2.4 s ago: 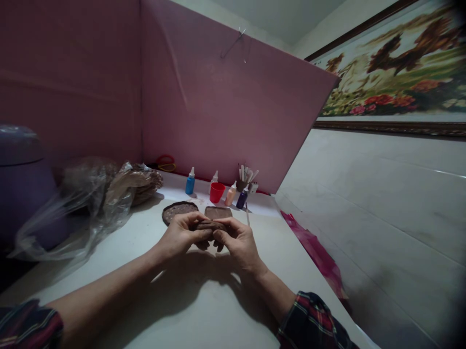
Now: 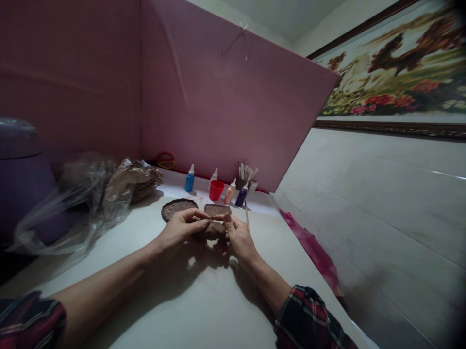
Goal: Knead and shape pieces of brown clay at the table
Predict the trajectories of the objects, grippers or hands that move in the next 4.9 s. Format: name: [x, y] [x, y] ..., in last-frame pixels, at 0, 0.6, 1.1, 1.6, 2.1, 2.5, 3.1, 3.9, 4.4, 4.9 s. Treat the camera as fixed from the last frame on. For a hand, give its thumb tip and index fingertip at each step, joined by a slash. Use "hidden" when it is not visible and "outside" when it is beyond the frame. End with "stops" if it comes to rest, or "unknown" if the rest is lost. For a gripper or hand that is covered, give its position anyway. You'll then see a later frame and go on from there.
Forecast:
right hand: [224, 213]/[213, 219] [207, 235]/[210, 219] [222, 217]/[215, 209] [219, 222]/[216, 221] [219, 218]/[220, 224] [219, 218]/[220, 226] [224, 217]/[219, 215] [222, 217]/[217, 230] [214, 223]/[213, 229] [222, 215]/[223, 229]

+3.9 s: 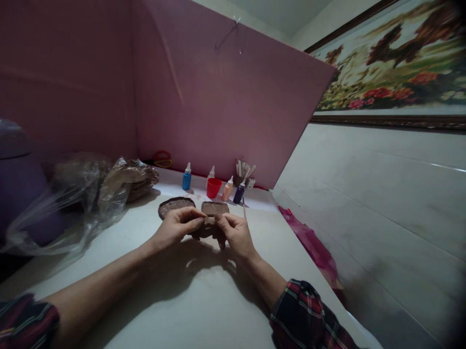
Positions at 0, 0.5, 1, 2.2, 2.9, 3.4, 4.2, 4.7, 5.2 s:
lump of brown clay: [208, 227] [206, 228] [209, 222] [210, 216] [211, 220] [212, 217] [205, 232] stops
left hand: [209, 219]/[207, 220] [210, 221]/[209, 222] [210, 216]/[211, 210] [205, 210]/[210, 205] [211, 222]/[207, 216] [208, 222]/[208, 209] [211, 221]/[207, 228] stops
right hand: [218, 214]/[213, 227] [210, 220]/[210, 226] [217, 211]/[220, 226] [217, 214]/[217, 213] [218, 213]/[218, 217] [220, 211]/[219, 213] [208, 223]/[208, 225] [201, 233]/[204, 228] [202, 230]/[205, 226]

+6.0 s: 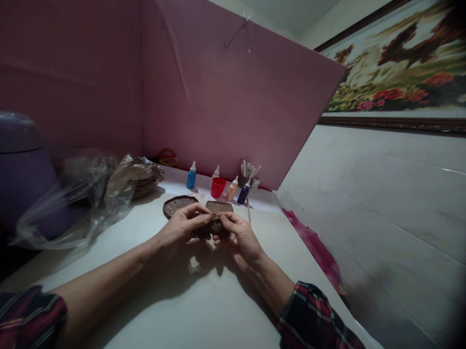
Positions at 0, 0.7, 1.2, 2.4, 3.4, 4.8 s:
lump of brown clay: [215, 224] [217, 218] [213, 214] [210, 219] [211, 226] [213, 227]
left hand: [213, 215]/[210, 217] [210, 212]/[208, 209] [208, 218]/[208, 206] [216, 229]/[215, 207] [216, 230]/[218, 216] [216, 217]/[214, 213]
right hand: [220, 216]/[220, 216] [233, 208]/[232, 210] [232, 209]/[236, 202] [210, 230]/[217, 205] [211, 233]/[209, 215] [216, 220]/[209, 224]

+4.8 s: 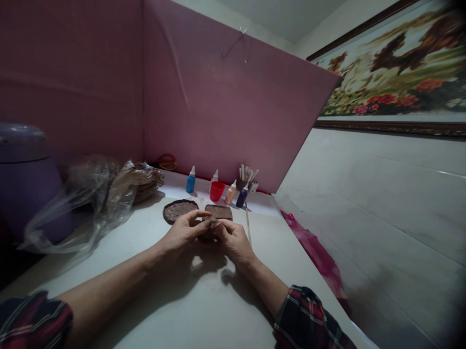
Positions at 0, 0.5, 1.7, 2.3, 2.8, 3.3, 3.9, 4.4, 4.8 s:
lump of brown clay: [211, 230] [213, 222] [184, 233] [187, 233] [220, 220] [210, 238] [194, 234] [189, 237] [191, 233]
left hand: [215, 221]/[213, 216] [207, 212]/[215, 218] [201, 199]/[189, 225] [200, 206]/[191, 236] [211, 200]/[220, 205] [219, 219]/[214, 217] [205, 208]/[210, 221] [202, 204]/[200, 232] [197, 199]/[199, 228]
right hand: [214, 224]/[207, 227] [211, 227]/[215, 217] [251, 204]/[242, 205] [213, 236]/[209, 230] [210, 235]/[220, 209] [198, 253]/[204, 230] [200, 245]/[201, 225] [206, 240]/[201, 229] [203, 240]/[204, 227]

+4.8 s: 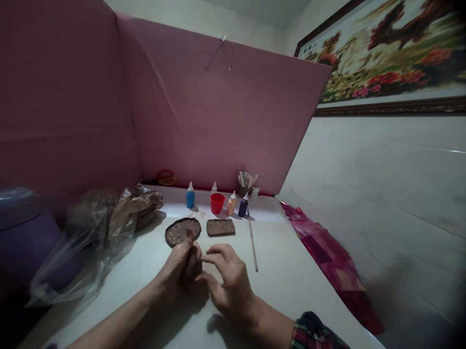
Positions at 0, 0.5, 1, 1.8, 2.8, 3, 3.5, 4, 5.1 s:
lump of brown clay: [189, 268] [213, 246] [197, 264] [186, 267] [189, 263] [187, 268] [187, 269] [212, 246] [231, 277]
left hand: [193, 229]/[198, 259] [196, 230]/[210, 231] [204, 237]/[212, 247] [187, 229]/[190, 266] [187, 228]/[187, 246] [181, 225]/[177, 255] [174, 225]/[175, 253] [203, 235]/[212, 240] [230, 306]/[243, 271]
right hand: [202, 275]/[201, 260] [212, 256]/[213, 239] [196, 279]/[202, 257] [210, 261]/[209, 270] [191, 286]/[198, 267] [185, 300]/[194, 276] [188, 301]/[190, 274] [226, 240]/[222, 238] [258, 227]/[236, 242]

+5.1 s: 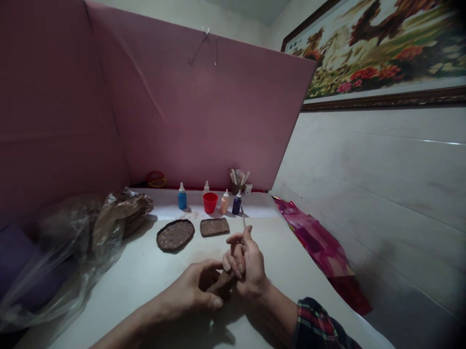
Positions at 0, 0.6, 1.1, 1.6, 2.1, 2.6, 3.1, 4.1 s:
lump of brown clay: [225, 278] [217, 257] [212, 248] [210, 257] [211, 252] [210, 252] [211, 247] [208, 246]
left hand: [224, 309]/[237, 271] [216, 277]/[223, 251] [208, 256]/[214, 242] [201, 255]/[215, 261] [208, 259]/[214, 245] [208, 260]/[211, 244] [205, 252]/[203, 231] [206, 253]/[203, 235]
right hand: [251, 225]/[229, 242] [231, 232]/[218, 232] [217, 246]/[223, 221] [213, 255]/[209, 250] [213, 248]/[211, 237] [220, 249]/[213, 233] [228, 232]/[217, 240] [216, 242]/[213, 238]

